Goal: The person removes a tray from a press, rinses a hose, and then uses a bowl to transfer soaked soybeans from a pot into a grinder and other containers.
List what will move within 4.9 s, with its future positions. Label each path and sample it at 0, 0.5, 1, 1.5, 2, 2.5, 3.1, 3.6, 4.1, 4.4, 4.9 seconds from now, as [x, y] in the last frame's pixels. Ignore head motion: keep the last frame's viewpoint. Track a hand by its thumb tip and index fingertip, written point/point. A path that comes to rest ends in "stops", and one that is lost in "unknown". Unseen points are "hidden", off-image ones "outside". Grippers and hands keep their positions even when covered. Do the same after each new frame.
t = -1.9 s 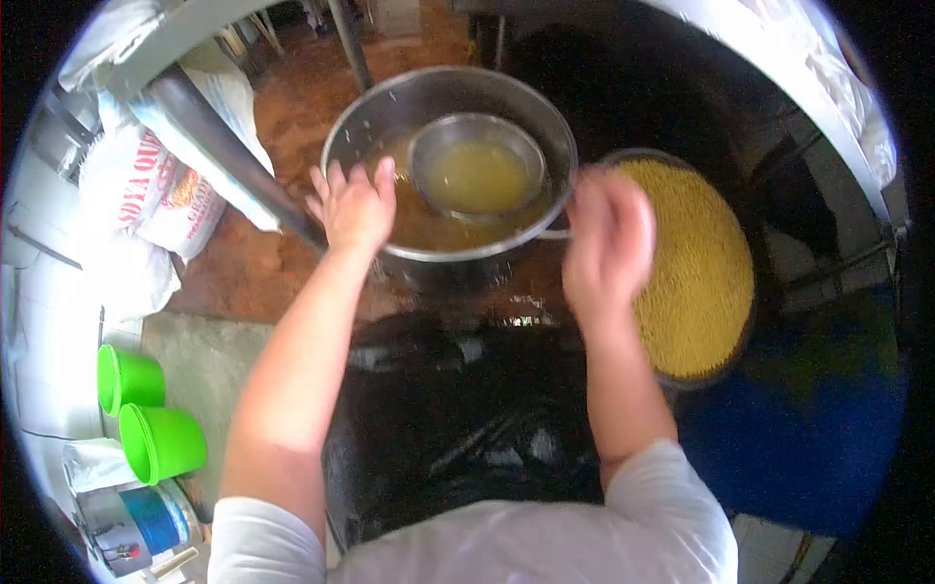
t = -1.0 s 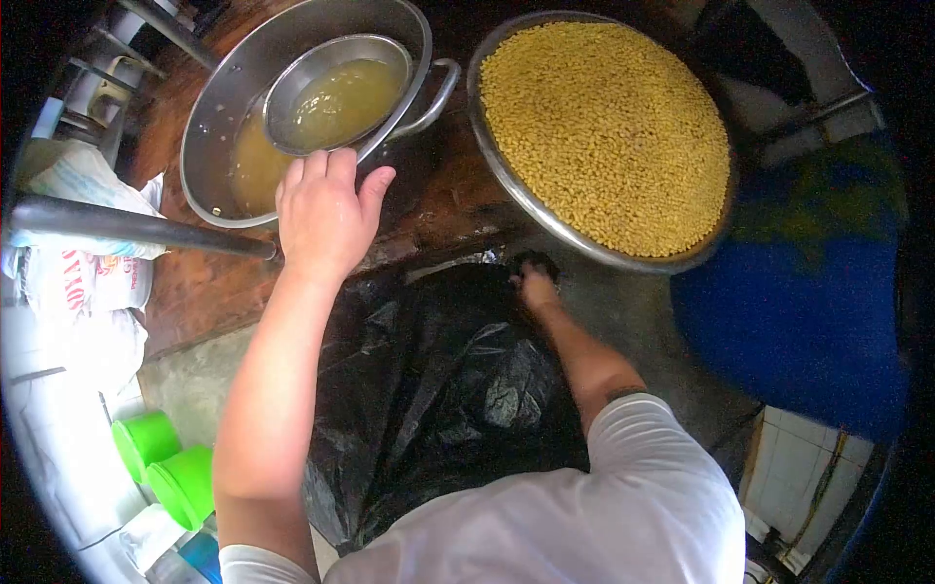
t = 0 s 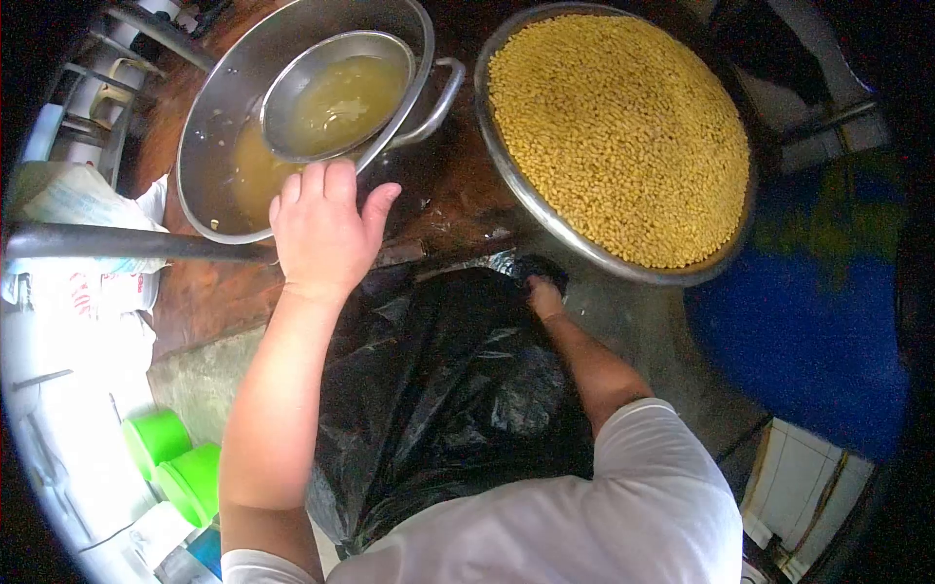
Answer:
large steel pot with handles: [304, 117] [305, 113] [303, 110] [304, 109] [298, 101] [303, 171] [336, 175] [317, 178] [313, 186] [297, 194] [306, 200]
small steel bowl: [337, 96] [337, 96] [337, 96] [337, 96] [337, 96] [348, 156] [356, 191] [377, 191] [275, 76] [332, 129] [280, 171]
left hand: [390, 185]/[346, 166] [388, 184]/[346, 166] [388, 181]/[348, 161] [381, 178]/[345, 176] [351, 182]/[333, 189] [282, 348]/[269, 345] [238, 258]/[218, 255] [241, 283]/[240, 298] [233, 283]/[239, 306] [308, 371]/[296, 347] [334, 383]/[319, 348]
right hand: [529, 286]/[527, 280] [511, 248]/[518, 246] [508, 251]/[512, 250] [553, 314]/[554, 312] [316, 80]/[304, 45] [311, 249]/[324, 217] [308, 270]/[325, 244] [359, 123]/[352, 102] [305, 38]/outside [408, 151]/[402, 80] [403, 178]/[412, 91]

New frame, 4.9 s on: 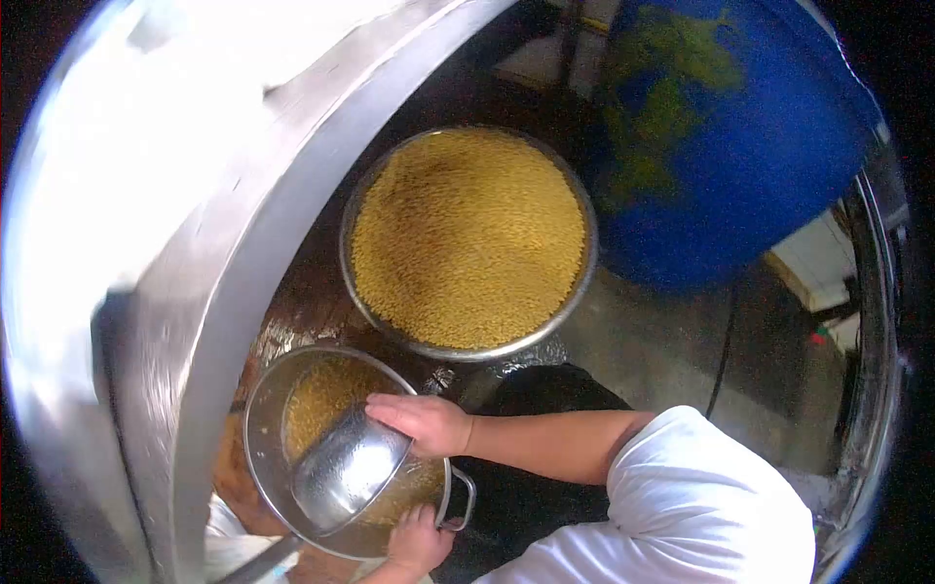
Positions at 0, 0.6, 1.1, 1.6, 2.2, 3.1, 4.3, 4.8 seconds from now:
large steel pot with handles: [348, 453] [348, 456] [339, 471] [327, 520] stops
small steel bowl: [351, 467] [453, 243] [503, 162] stops
left hand: [452, 521]/[431, 514] [435, 523]/[427, 518] [446, 533]/[412, 511] outside unknown
right hand: [400, 429]/[371, 403] [517, 270]/[522, 250] [560, 461]/[573, 459] [721, 490]/[717, 463] unknown

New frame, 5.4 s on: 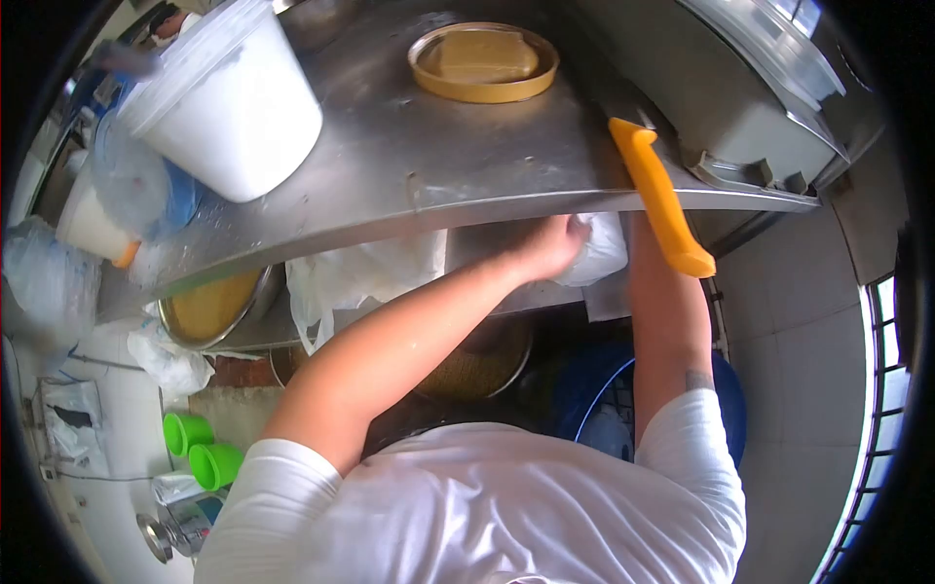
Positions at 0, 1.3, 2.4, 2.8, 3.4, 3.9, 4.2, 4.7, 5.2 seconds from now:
filled white plastic bag: [402, 266] [405, 272] [515, 236] stops
filled white plastic bag: [327, 289] [327, 289] [327, 289] [308, 276] [409, 266] [446, 271] [440, 250] stops
left hand: [590, 223]/[584, 202] [391, 283]/[376, 286] [327, 349]/[324, 348] [299, 309]/[306, 300] [383, 262]/[368, 254] [415, 271]/[405, 249] [441, 297]/[416, 228] [393, 247]/[393, 196] [321, 465]/[313, 468]
right hand: [610, 143]/[611, 130] [423, 220]/[432, 203] [337, 269]/[330, 247] [309, 255]/[317, 234] [429, 173]/[432, 164] [491, 236]/[495, 227] [551, 397]/[563, 390] [598, 448]/[598, 451] [631, 461]/[638, 460]

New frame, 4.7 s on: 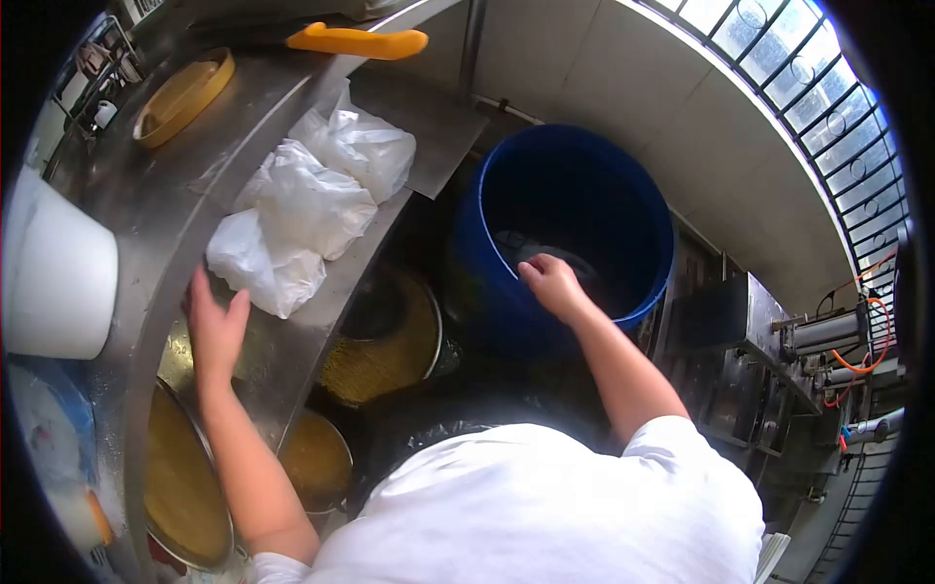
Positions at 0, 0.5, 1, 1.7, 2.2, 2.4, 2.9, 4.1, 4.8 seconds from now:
wide steel basin of soybeans in water: [184, 479] [184, 479] [184, 479] [184, 479] [184, 479] [184, 479] [184, 479] [181, 511] [191, 510]
white plastic jug scoop: [544, 257] [544, 257] [537, 264] [526, 265] [537, 320] [423, 450] [232, 558] [203, 373] [205, 358]
left hand: [233, 285]/[201, 253] [405, 522]/[404, 530] [484, 530]/[488, 542] [443, 504]/[445, 512] [363, 488]/[364, 493] [309, 444]/[313, 446] [210, 479]/[198, 475] [229, 519]/[224, 510] [243, 527]/[240, 520]
right hand: [527, 255]/[532, 259] [577, 260]/[581, 255] [569, 279]/[567, 270] [530, 222]/[526, 234] [574, 192]/[581, 173] [440, 269]/[438, 225] [172, 511]/[174, 482] [212, 339]/[206, 308] [208, 318]/[211, 293]

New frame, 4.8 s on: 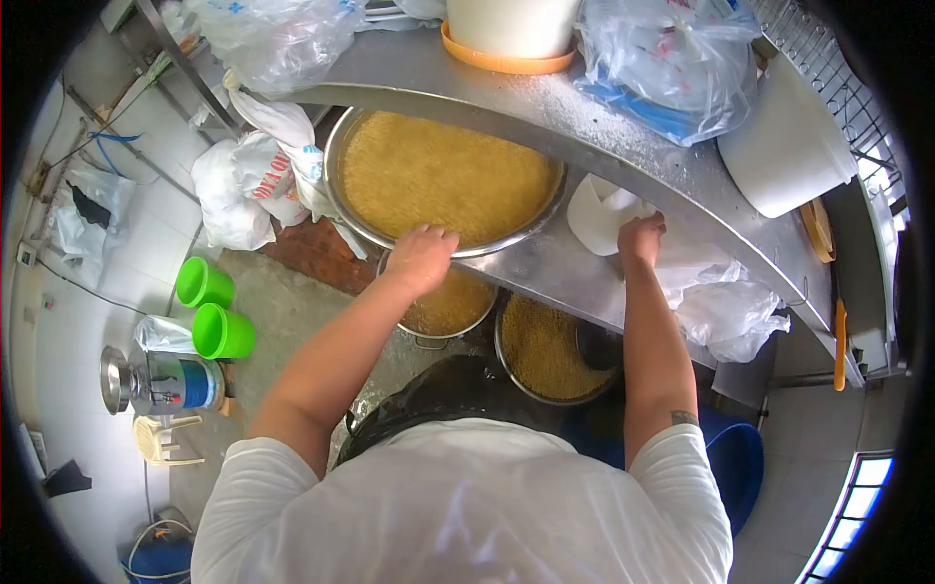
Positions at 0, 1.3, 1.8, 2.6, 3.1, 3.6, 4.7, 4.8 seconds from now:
small steel bowl: [599, 345] [599, 345] [599, 345] [595, 360] [565, 400] [534, 157] [481, 187] [466, 180]
wide steel basin of soybeans in water: [444, 178] [439, 182] [448, 197] [461, 199] [443, 191] [429, 179] stops
left hand: [441, 249]/[445, 243] [431, 296]/[425, 269] [441, 294]/[445, 259] [450, 284]/[446, 256] [439, 297]/[435, 252] [376, 283]/[374, 241] stops
right hand: [636, 215]/[654, 217] [561, 377]/[557, 373] [546, 372]/[545, 377] [588, 373]/[585, 372] [563, 441]/[567, 428] [561, 181]/[590, 157] [497, 189]/[497, 186] [491, 193]/[490, 189]

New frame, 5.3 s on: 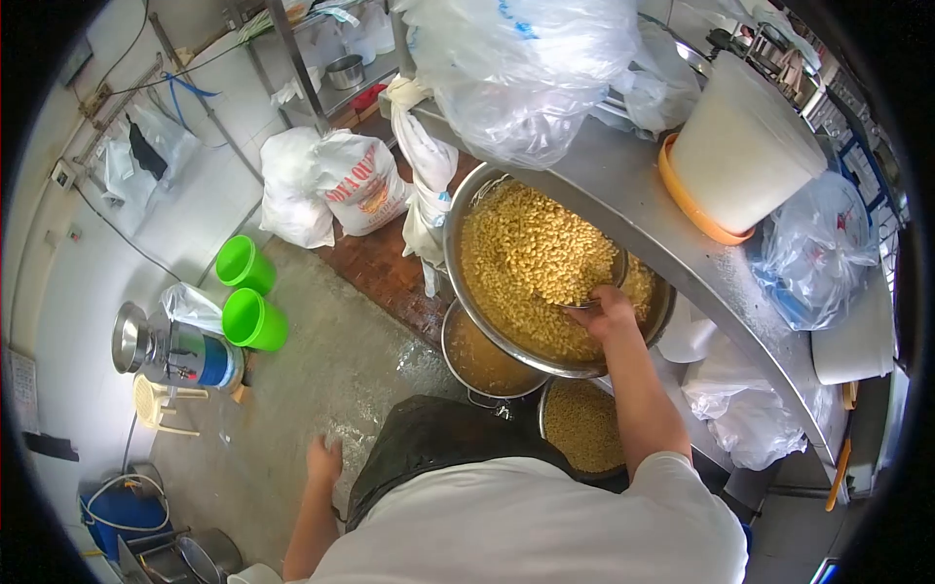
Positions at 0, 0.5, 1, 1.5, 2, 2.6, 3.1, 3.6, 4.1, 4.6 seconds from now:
small steel bowl: [562, 248] [571, 261] [431, 306] [208, 300] [111, 296] [102, 328] [138, 299] [276, 357] [413, 261] [380, 154]
left hand: [339, 440]/[323, 432] [323, 500]/[318, 502] [267, 513]/[271, 522] [214, 471]/[219, 477] [239, 529]/[241, 534] [162, 462]/[165, 467] [131, 330]/[131, 330] [141, 323]/[140, 324] [140, 321]/[140, 330] [142, 322]/[140, 332]
right hand: [594, 286]/[588, 282] [591, 313]/[585, 300] [423, 385]/[433, 350] [212, 329]/[216, 316] [120, 297]/[123, 293] [112, 325]/[102, 309] [139, 314]/[148, 302] [265, 399]/[283, 393] [335, 272]/[403, 305] [245, 350]/[254, 354]

